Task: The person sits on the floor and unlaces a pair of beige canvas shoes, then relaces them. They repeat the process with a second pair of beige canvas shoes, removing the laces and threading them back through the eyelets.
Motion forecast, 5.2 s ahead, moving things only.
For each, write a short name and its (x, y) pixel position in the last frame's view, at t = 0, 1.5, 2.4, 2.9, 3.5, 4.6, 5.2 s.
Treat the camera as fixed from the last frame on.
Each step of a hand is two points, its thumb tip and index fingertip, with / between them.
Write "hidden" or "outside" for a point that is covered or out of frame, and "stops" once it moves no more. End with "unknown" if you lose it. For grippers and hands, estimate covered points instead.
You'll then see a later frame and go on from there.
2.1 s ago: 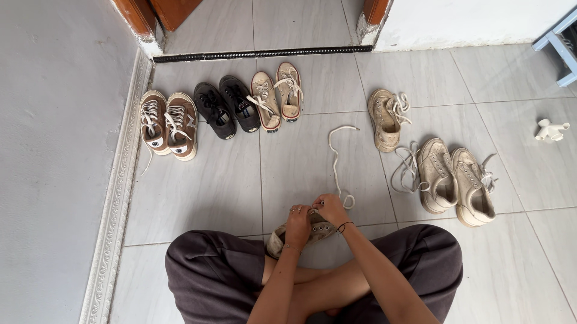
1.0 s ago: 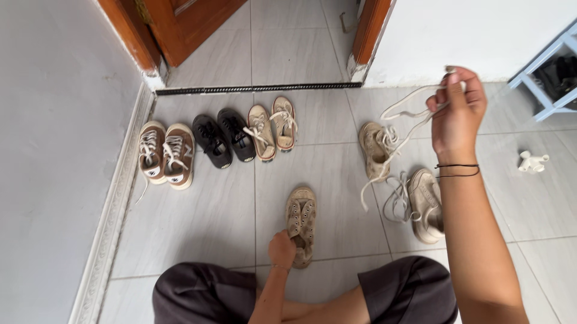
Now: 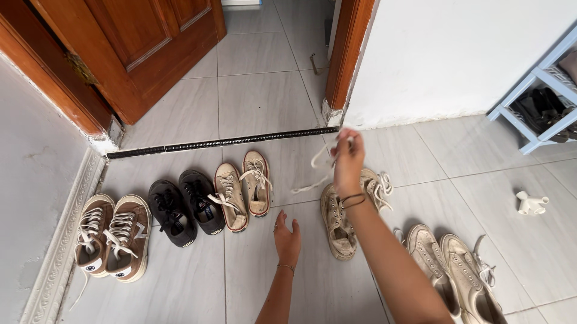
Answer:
loose white shoelace: (323, 167) (329, 225) stops
beige canvas shoe with red trim: (257, 183) (256, 186) (263, 315) (270, 318) outside outside outside
beige canvas shoe with red trim: (231, 197) (227, 234) outside stops
white shoelace: (257, 176) (255, 182) outside outside outside outside outside
left hand: (294, 222)/(282, 212) (243, 277)/(248, 248) outside/(254, 318) outside outside (222, 301)/(202, 300) outside
right hand: (343, 136)/(340, 138) (261, 228)/(258, 205) (281, 318)/(287, 295) outside outside/(290, 317) (345, 298)/(344, 300) outside

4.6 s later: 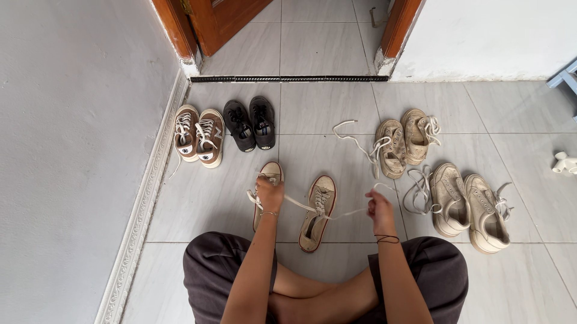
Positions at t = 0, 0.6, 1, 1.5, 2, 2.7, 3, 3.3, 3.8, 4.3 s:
white shoelace: (320, 209) (321, 205) (323, 205) (322, 205) (315, 202) (313, 201) (309, 190) (307, 204) (320, 207) (328, 208)
left hand: (279, 179)/(264, 177) (306, 219)/(310, 211) (310, 221)/(309, 214) (317, 225)/(308, 213) stops
right hand: (369, 192)/(367, 196) (325, 216)/(330, 217) (327, 221)/(333, 220) (323, 217)/(325, 216) (316, 170)/(308, 171) (318, 190)/(320, 189) (307, 172)/(310, 165) (317, 212)/(318, 209) (333, 215)/(338, 204) (356, 198)/(359, 197)

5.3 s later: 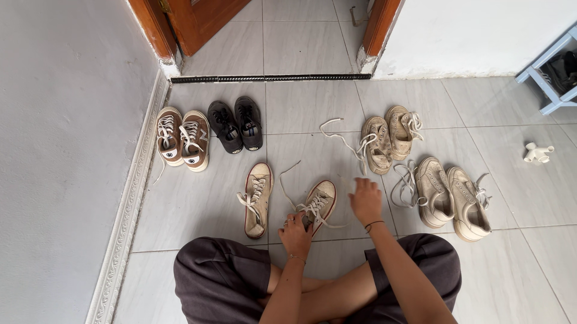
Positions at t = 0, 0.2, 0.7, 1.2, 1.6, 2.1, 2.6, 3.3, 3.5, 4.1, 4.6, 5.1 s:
white shoelace: (318, 210) (311, 204) (312, 205) (312, 199) (311, 195) (310, 200) (317, 206) (330, 204) (323, 208) (318, 209) (311, 204) (314, 206)
left hand: (311, 226)/(302, 214) (311, 225)/(302, 213) (311, 225)/(303, 213) (309, 209)/(308, 211) (304, 157)/(302, 159) (312, 223)/(308, 211) (303, 211)/(298, 212) (304, 214)/(300, 215) (306, 214)/(303, 214) (299, 215)/(295, 210) (313, 224)/(304, 210) (316, 225)/(305, 211)
right hand: (351, 195)/(355, 184) (315, 212)/(319, 208) (308, 186)/(311, 189) (318, 204)/(323, 198) (320, 222)/(323, 224) (319, 215)/(321, 210) (331, 211)/(340, 206) (371, 192)/(373, 196) (356, 199)/(359, 195) (357, 206)/(360, 209) (316, 217)/(319, 212) (318, 188)/(319, 192)

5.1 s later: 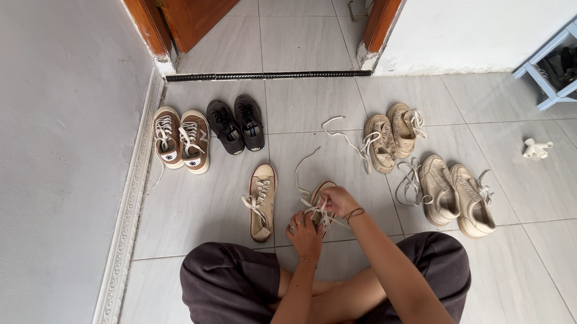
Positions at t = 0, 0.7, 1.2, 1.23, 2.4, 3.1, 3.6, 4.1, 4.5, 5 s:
white shoelace: (318, 207) (324, 206) (317, 189) (316, 187) (308, 202) (309, 204) (330, 204) (327, 207) stops
left hand: (321, 227)/(310, 213) (320, 208)/(322, 206) (309, 149)/(307, 151) (304, 150)/(303, 149) (313, 217)/(311, 221) (312, 214)/(309, 220) (311, 214)/(308, 219) (321, 212)/(325, 205) (319, 205)/(319, 202) (318, 208)/(321, 197)
right hand: (322, 188)/(323, 193) (324, 219)/(336, 212) (323, 221)/(326, 218) (323, 221)/(327, 215) (319, 214)/(322, 205) (321, 213)/(322, 207) (379, 189)/(381, 191) (325, 218)/(330, 220) stops

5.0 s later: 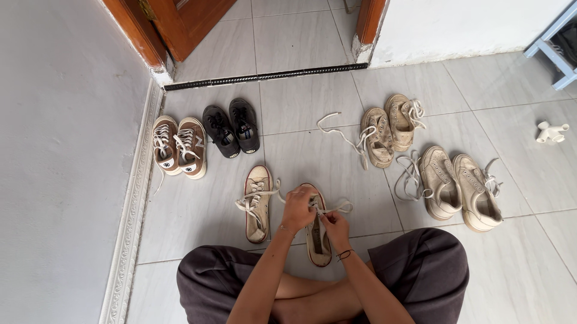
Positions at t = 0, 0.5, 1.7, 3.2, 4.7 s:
white shoelace: (316, 207) (308, 205) (294, 203) (295, 204) (311, 205)
left hand: (310, 208)/(313, 197) (295, 200)/(299, 192) (255, 171)/(251, 169) (307, 216)/(302, 213) (311, 221)/(308, 213)
right hand: (322, 215)/(323, 219) (323, 214)/(324, 218) (324, 215)/(327, 220) (315, 210)/(316, 208) (320, 205)/(321, 201)

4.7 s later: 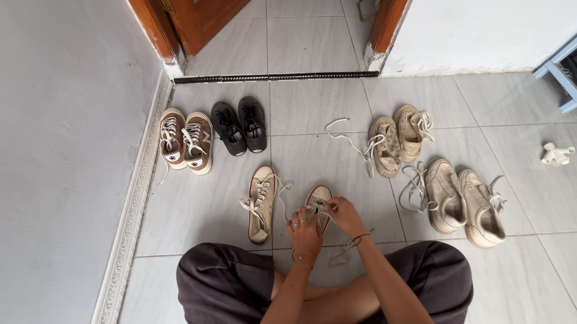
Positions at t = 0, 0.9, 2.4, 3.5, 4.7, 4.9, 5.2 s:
white shoelace: (317, 209) (322, 210) (324, 212) (301, 193) (318, 204) (304, 198) (330, 201)
left hand: (318, 225)/(315, 216) (324, 218)/(319, 216) (319, 209)/(319, 211) (323, 226)/(318, 215) (309, 223)/(308, 216) stops
right hand: (326, 209)/(328, 205) (320, 199)/(320, 202) (327, 220)/(330, 228) (330, 213)/(330, 211) (351, 201)/(358, 191) (320, 213)/(322, 207) (374, 189)/(374, 188)

